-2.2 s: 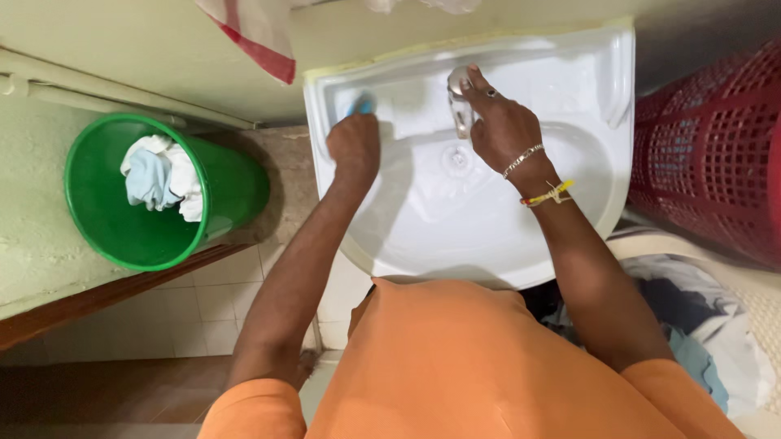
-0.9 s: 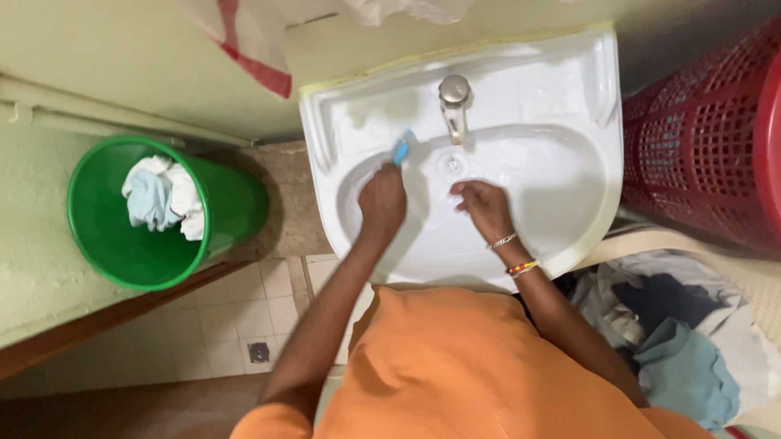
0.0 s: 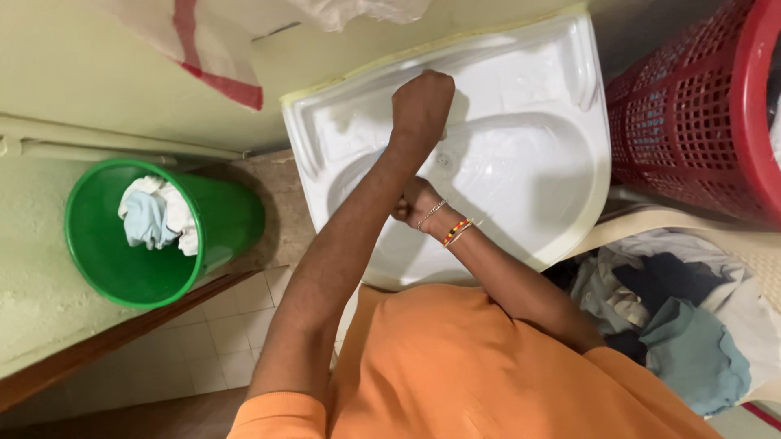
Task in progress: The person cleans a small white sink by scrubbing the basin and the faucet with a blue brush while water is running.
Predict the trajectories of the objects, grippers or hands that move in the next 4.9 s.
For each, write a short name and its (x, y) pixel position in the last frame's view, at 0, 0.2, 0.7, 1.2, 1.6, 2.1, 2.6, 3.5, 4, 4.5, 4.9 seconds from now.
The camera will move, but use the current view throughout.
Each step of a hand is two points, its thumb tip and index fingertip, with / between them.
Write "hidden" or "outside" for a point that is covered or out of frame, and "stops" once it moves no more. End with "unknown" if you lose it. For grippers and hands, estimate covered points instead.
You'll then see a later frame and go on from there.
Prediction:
blue scrubbing brush: (469, 138) (489, 134) (442, 143) (459, 137) (470, 133) hidden hidden (455, 258) (402, 257) (420, 220) (451, 168)
left hand: (428, 124)/(430, 100) (433, 119)/(430, 75) (425, 105)/(428, 81) (427, 115)/(435, 80) (430, 115)/(439, 88) (430, 122)/(434, 79) (428, 120)/(437, 92) (433, 125)/(435, 80) stops
right hand: (405, 182)/(409, 178) (463, 145)/(468, 150) (436, 152)/(442, 154) (365, 181)/(365, 179) (449, 137)/(457, 143) (361, 235)/(363, 228) (384, 221)/(383, 219) (474, 252)/(478, 251) (428, 261)/(437, 264) (437, 222)/(441, 225) (457, 172)/(459, 184)

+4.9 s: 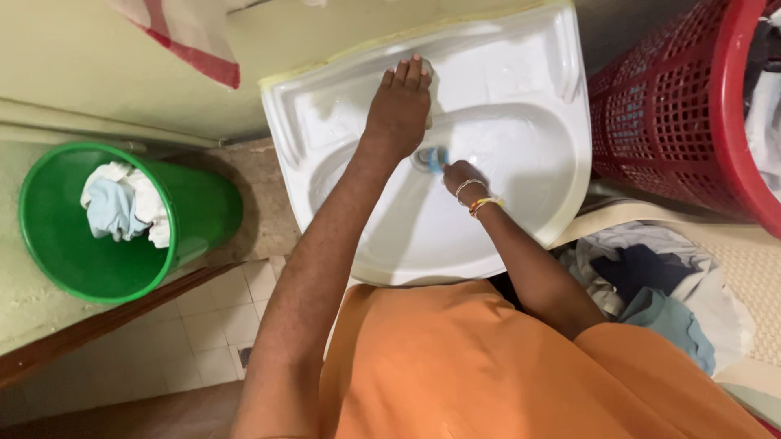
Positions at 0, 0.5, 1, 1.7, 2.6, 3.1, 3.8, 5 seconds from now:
blue scrubbing brush: (437, 161) hidden hidden (436, 129) (526, 116) (501, 118) (438, 78) (469, 60)
left hand: (420, 114)/(421, 69) (409, 103)/(415, 73) (410, 87)/(418, 65) (417, 84)/(415, 58) (413, 108)/(419, 64) (406, 115)/(417, 68) (404, 107)/(422, 70) (409, 109)/(420, 66)
right hand: (443, 165)/(446, 177) (396, 154)/(405, 155) (411, 144)/(416, 147) (449, 132)/(455, 137) (526, 119)/(532, 123) (505, 141)/(502, 150) (446, 88)/(460, 114) (495, 67)/(495, 69)

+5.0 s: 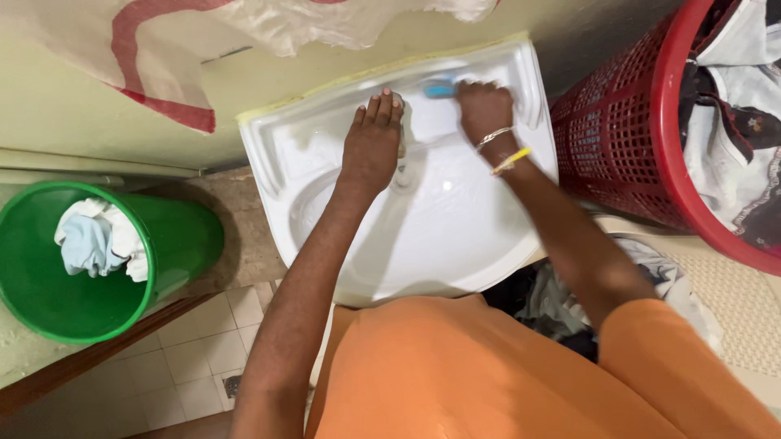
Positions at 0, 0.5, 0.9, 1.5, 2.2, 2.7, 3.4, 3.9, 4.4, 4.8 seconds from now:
blue scrubbing brush: (442, 90) (439, 84) (440, 85) (474, 102) (484, 114) (421, 101) (426, 140) (495, 133) (396, 169) (443, 158)
right hand: (467, 97)/(467, 99) (451, 94)/(462, 80) (464, 93)/(466, 89) (480, 121)/(485, 126) (495, 134)/(491, 132) (441, 111)/(446, 115) (445, 156)/(450, 159) (497, 151)/(505, 155) (397, 178)/(401, 174) (439, 165)/(430, 174)

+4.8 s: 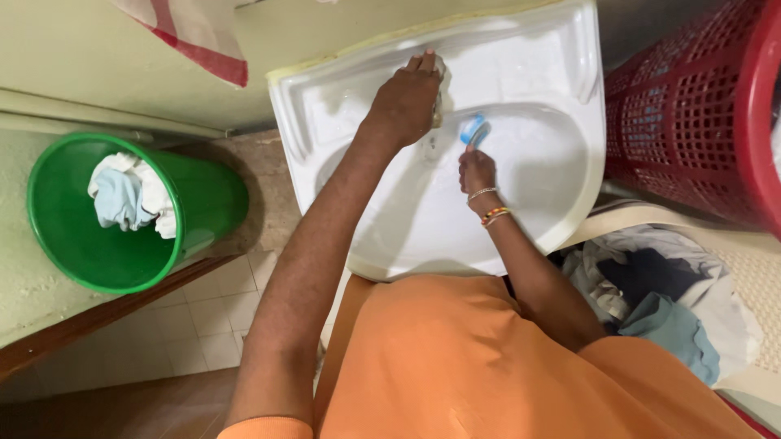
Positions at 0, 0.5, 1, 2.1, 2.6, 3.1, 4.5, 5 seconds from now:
blue scrubbing brush: (472, 134) (435, 131) (439, 125) (436, 129) (433, 133) (430, 136) (456, 123) hidden
left hand: (418, 103)/(431, 71) (420, 112)/(428, 72) (419, 107)/(427, 73) (418, 108)/(429, 69) (418, 103)/(429, 69) (418, 97)/(429, 66) (416, 100)/(429, 71) (423, 105)/(423, 87)
right hand: (467, 141)/(457, 150) (428, 133)/(429, 143) (423, 135)/(428, 142) (433, 130)/(434, 142) (436, 133)/(442, 142) (446, 136)/(452, 147) (447, 130)/(446, 136) (338, 218)/(349, 224)

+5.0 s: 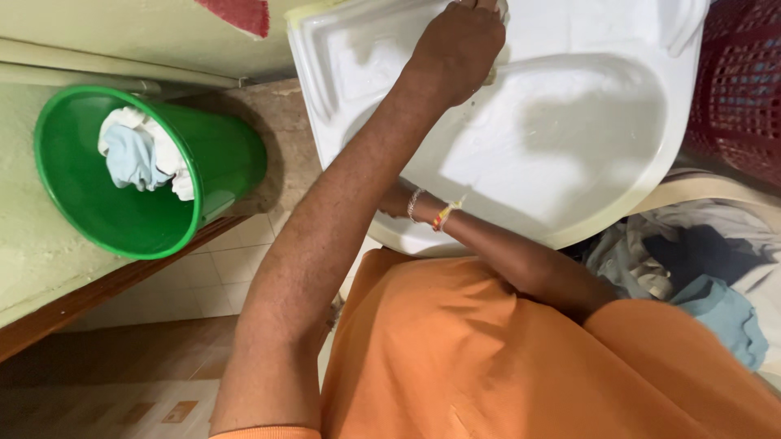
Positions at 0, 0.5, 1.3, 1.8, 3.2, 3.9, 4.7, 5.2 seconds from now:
blue scrubbing brush: hidden hidden (437, 223) (451, 204) (468, 130) (578, 121) (519, 105) (477, 94)
left hand: (474, 63)/(476, 41) (482, 58)/(481, 46) (469, 65)/(477, 21) (475, 55)/(489, 5) (478, 71)/(485, 16) (468, 54)/(488, 7) (471, 60)/(489, 15) (491, 25)/(479, 5)
right hand: (366, 190)/(377, 198) (405, 159)/(408, 158) (476, 231)/(483, 232) (480, 205)/(484, 203) (486, 140)/(486, 144) (577, 135)/(583, 143) (479, 96)/(485, 100) (475, 96)/(479, 108)

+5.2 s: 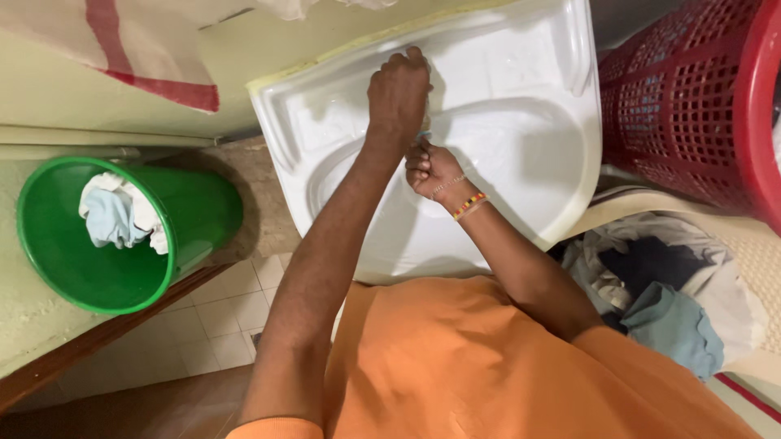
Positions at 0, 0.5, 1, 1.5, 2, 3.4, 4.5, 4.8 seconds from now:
blue scrubbing brush: (423, 137) (531, 106) (389, 167) (397, 175) (379, 112) (377, 102) (293, 108) (300, 125)
left hand: (424, 82)/(411, 67) (406, 107)/(416, 62) (390, 178)/(396, 185) (397, 180)/(412, 190) (375, 147)/(367, 123) (369, 129)/(365, 106) (289, 121)/(298, 125) (309, 154)/(302, 145)
right hand: (422, 138)/(426, 149) (507, 121)/(517, 123) (394, 185)/(397, 196) (408, 188)/(403, 204) (447, 111)/(421, 71) (441, 116)/(417, 68) stops

